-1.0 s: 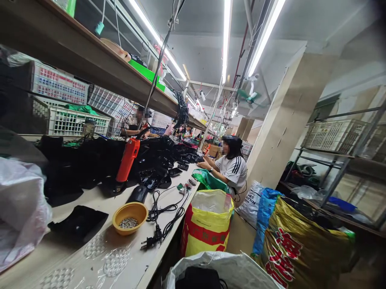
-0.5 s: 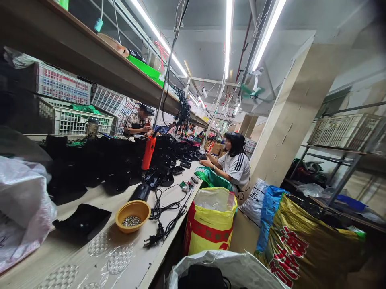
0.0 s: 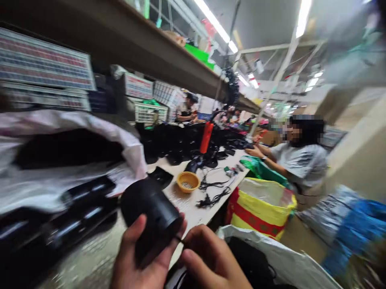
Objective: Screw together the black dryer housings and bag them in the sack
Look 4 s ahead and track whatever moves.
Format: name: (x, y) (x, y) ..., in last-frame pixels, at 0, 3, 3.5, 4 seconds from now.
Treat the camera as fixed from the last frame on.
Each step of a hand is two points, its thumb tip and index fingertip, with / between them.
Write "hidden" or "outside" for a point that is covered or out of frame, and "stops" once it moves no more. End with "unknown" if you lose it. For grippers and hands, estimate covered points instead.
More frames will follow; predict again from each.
black cylindrical dryer housing: (151, 221) outside outside outside
right hand: (180, 252)/(179, 247) outside/(170, 235) outside/(164, 243) (158, 229)/(146, 220)

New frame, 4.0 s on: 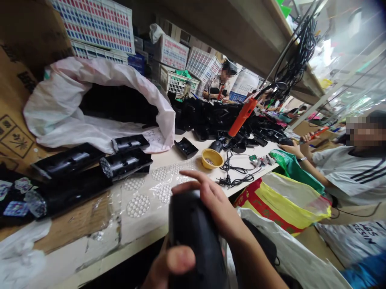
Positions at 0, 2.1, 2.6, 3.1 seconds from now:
black cylindrical dryer housing: (196, 239) (164, 236) (95, 279) outside
right hand: (196, 183)/(179, 175) (203, 211)/(175, 212) (147, 268)/(130, 259) outside/(146, 268)

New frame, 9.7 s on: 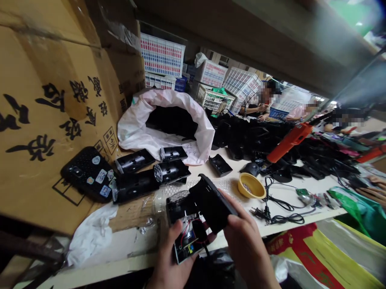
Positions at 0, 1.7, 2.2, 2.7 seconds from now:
black cylindrical dryer housing: (187, 227) hidden (188, 224) (176, 221)
black half-shell housing cover: (213, 202) (201, 186) (201, 186) (197, 192)

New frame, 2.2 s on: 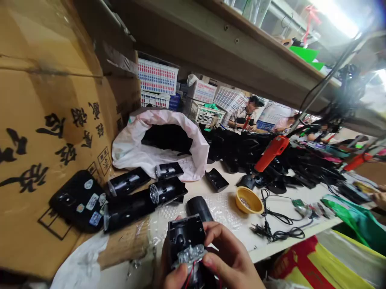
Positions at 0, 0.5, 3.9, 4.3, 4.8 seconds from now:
black cylindrical dryer housing: (189, 250) (175, 247) hidden (198, 258) (200, 259)
right hand: (209, 256)/(207, 244) (196, 220)/(202, 198) (236, 198)/(239, 198) (241, 193)/(244, 195) (239, 192)/(245, 196)

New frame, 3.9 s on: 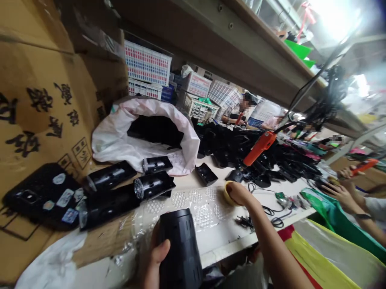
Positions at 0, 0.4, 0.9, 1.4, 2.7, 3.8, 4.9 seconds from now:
black cylindrical dryer housing: hidden (180, 254) (181, 256) (180, 259) (173, 252) (161, 252) (167, 242)
right hand: (223, 193)/(226, 193) (227, 188)/(230, 190) (225, 187)/(230, 191) (184, 226)/(183, 234) (152, 259)/(177, 198) (227, 190)/(230, 196) (227, 191)/(227, 195)

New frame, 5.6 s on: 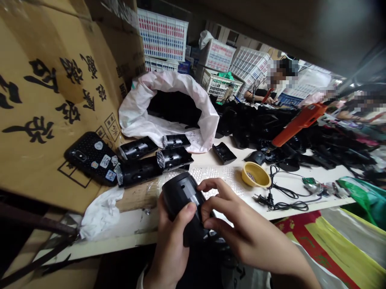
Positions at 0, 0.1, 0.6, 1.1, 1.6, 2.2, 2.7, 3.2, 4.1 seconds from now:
black cylindrical dryer housing: (187, 209) (186, 208) (189, 215) (186, 213) (188, 220) (189, 217) (191, 212) stops
left hand: (191, 199)/(179, 188) (192, 199)/(176, 187) (181, 216)/(194, 196) (178, 214)/(195, 192) (176, 222)/(197, 204) (174, 222)/(204, 214) (180, 212)/(195, 198) (179, 212)/(197, 201) (177, 211)/(193, 193)
right hand: (213, 223)/(207, 228) (211, 224)/(205, 226) (249, 172)/(251, 179) (243, 172)/(248, 175) (201, 195)/(208, 199) (198, 199)/(208, 195) (243, 169)/(247, 172) (242, 172)/(245, 173) (250, 165)/(257, 172)

